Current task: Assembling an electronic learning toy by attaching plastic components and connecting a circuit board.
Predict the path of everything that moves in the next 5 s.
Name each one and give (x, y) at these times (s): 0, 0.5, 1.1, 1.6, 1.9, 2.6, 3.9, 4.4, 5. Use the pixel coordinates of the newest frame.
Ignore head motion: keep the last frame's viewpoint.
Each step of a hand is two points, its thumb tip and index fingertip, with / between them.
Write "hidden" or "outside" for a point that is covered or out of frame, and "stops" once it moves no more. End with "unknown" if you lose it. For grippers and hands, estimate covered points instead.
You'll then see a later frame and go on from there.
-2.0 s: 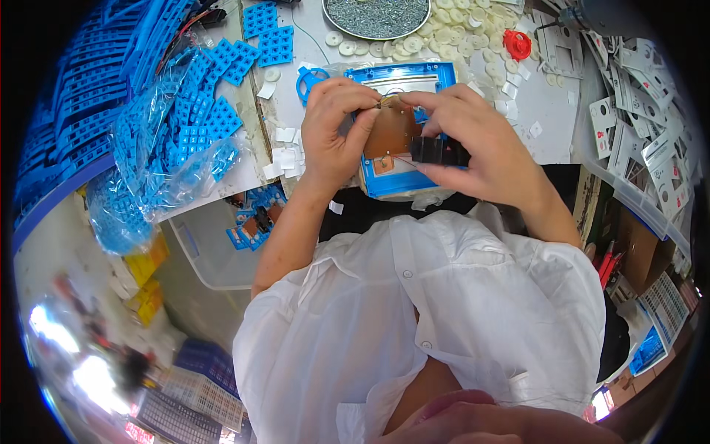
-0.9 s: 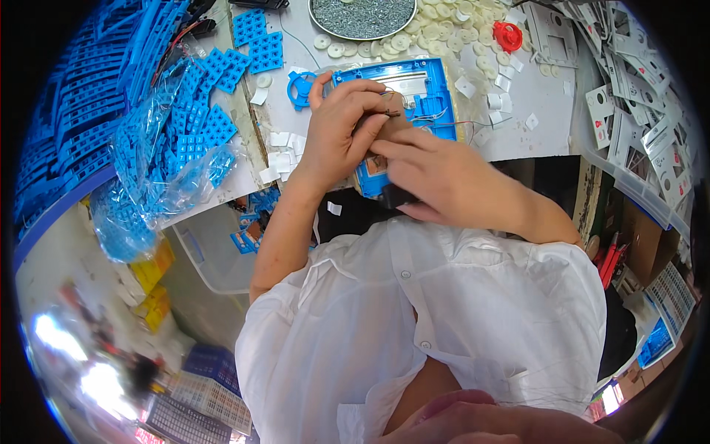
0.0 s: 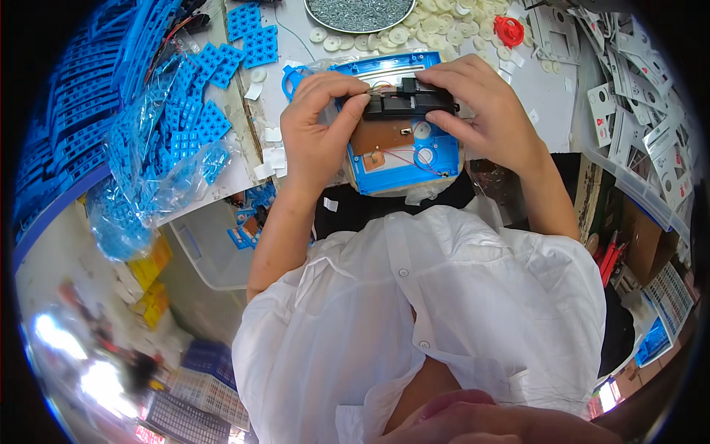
black plastic motor module: (410, 103) (398, 105) (391, 114) (394, 115) (393, 115) (387, 116) (387, 114) (401, 106) (403, 103)
gray electric screwdriver: hidden hidden hidden hidden hidden hidden hidden (613, 136) (605, 149)
left hand: (363, 100)/(360, 91) (373, 100)/(375, 93) (371, 101)/(369, 99) (375, 117)/(375, 113) (371, 107)/(371, 99) (368, 102)/(366, 89) outside (405, 122)/(394, 113) (412, 124)/(403, 110)
right hand: (435, 117)/(426, 78) (425, 114)/(415, 82) (420, 122)/(401, 100) (420, 121)/(399, 101) stops

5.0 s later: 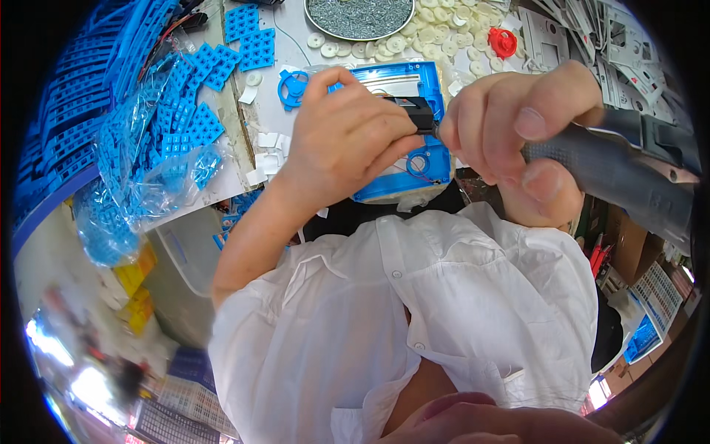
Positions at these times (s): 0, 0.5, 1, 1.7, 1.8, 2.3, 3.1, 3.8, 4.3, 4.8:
black plastic motor module: (406, 113) (395, 119) (380, 119) (377, 125) (376, 123) (377, 76) (380, 79) (378, 86) (385, 81) (385, 81)
gray electric screwdriver: (593, 158) (588, 132) (556, 120) (541, 134) (538, 111) hidden hidden (580, 63) (581, 50) (580, 26)
left hand: (408, 133)/(401, 119) (373, 146)/(366, 107) (376, 141)/(373, 106) (384, 143)/(377, 109) (383, 142)/(376, 108) (364, 104)/(349, 77) (363, 143)/(363, 132) (345, 4)/(337, 5) outside/(346, 6) (414, 75)/(413, 70)
right hand: (537, 202)/(532, 122) (536, 150)/(516, 78) (443, 135)/(428, 75) (378, 129)/(398, 104) (376, 125)/(393, 99) (442, 90)/(490, 25) (414, 87)/(390, 56) (421, 94)/(399, 69) unknown

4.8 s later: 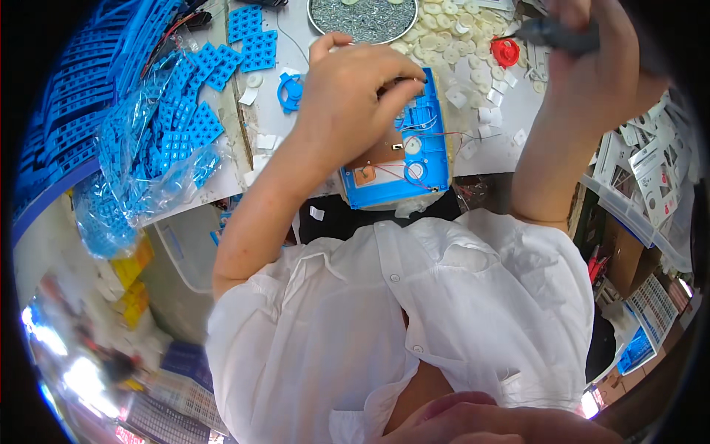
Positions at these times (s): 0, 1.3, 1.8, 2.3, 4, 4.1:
gray electric screwdriver: (582, 40) (541, 36) (559, 37) (533, 36) (580, 72) (576, 69)
left hand: (414, 83)/(414, 78) (402, 103)/(400, 87) (409, 106)/(400, 84) (407, 103)/(397, 86) (403, 75)/(399, 51) (401, 81)/(398, 54)

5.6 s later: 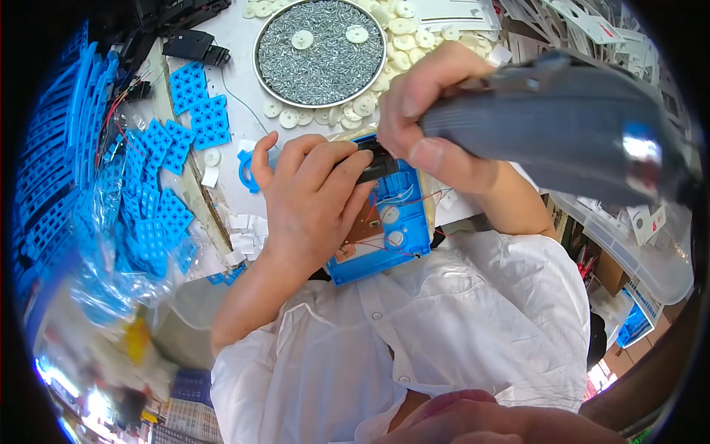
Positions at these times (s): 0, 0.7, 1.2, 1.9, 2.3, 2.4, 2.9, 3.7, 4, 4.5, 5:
black plastic motor module: (375, 162) (366, 157) (210, 317) hidden hidden hidden hidden hidden hidden hidden hidden
blue toy panel with circuit board: (368, 211) (369, 210) (266, 321) (245, 278) hidden hidden hidden hidden hidden hidden hidden
gray electric screwdriver: (532, 124) (597, 68) (601, 55) stops
blue plastic ring part: hidden hidden hidden hidden hidden hidden hidden (387, 192) (394, 211) (384, 207) (389, 208)
left hand: (361, 187)/(364, 160) (364, 178)/(367, 151) (227, 323)/(194, 313) (250, 285)/(245, 287) (143, 340)/(133, 353) (130, 352)/(115, 362) (257, 268)/(252, 262) (380, 199)/(367, 161) (350, 234)/(345, 211) (376, 242)/(386, 216) (375, 242)/(388, 220)
right hand: (435, 182)/(431, 106) (598, 92)/(586, 7) (530, 143)/(582, 132) (480, 48)/(478, 32) (538, 55)/(539, 43) (508, 49)/(508, 33) outside (406, 189)/(401, 159) (404, 194)/(404, 186) (397, 195)/(398, 188) (472, 150)/(473, 131)

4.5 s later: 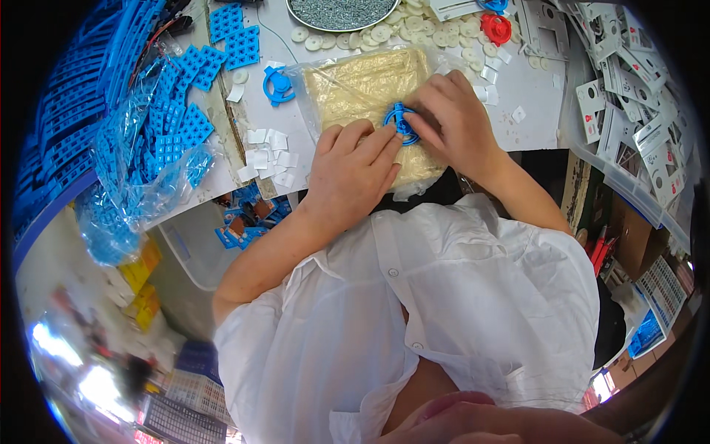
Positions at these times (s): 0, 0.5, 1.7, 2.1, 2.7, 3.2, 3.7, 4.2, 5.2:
blue toy panel with keypad holes: hidden hidden (100, 47) (133, 21) (241, 59) (324, 102) (353, 109) (370, 122) (325, 108)
white printed faceplate: hidden hidden hidden (615, 71) (576, 102) (537, 77) (442, 55) (379, 91) (347, 108)
left hand: (392, 166)/(402, 137) (391, 167)/(404, 140) (224, 152)/(221, 138) (138, 37)/(120, 49) (265, 138)/(240, 102) (338, 172)/(315, 135) (375, 181)/(347, 132) (319, 152)/(320, 120) (262, 138)/(275, 103)
right hand: (414, 119)/(415, 109) (486, 83)/(485, 66) (618, 43)/(628, 43) (641, 102)/(650, 98) (612, 115)/(619, 106) (582, 97)/(583, 86) (512, 84)/(489, 52) (485, 130)/(455, 66) (391, 151)/(397, 77)

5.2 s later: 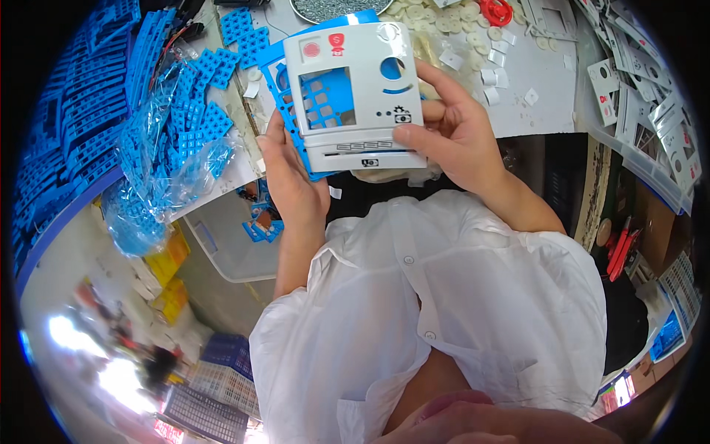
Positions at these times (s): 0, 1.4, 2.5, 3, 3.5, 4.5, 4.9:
blue toy panel with keypad holes: (331, 98) (351, 86) (353, 86) (350, 84) (341, 85) (349, 69) (349, 77)
white printed faceplate: (355, 98) (347, 88) (348, 88) (345, 87) (339, 86) (345, 79) (350, 100)
left hand: (275, 130)/(287, 98) (288, 111)/(309, 94) (288, 109)/(312, 89) (290, 110)/(309, 90) (281, 111)/(307, 89) (298, 115)/(298, 81) (316, 145)/(303, 107)
right hand: (399, 136)/(401, 65) (393, 102)/(395, 71) (392, 91)/(392, 47) (390, 93)/(388, 48) (387, 92)/(382, 46) (398, 87)/(405, 21) (409, 121)/(408, 52)

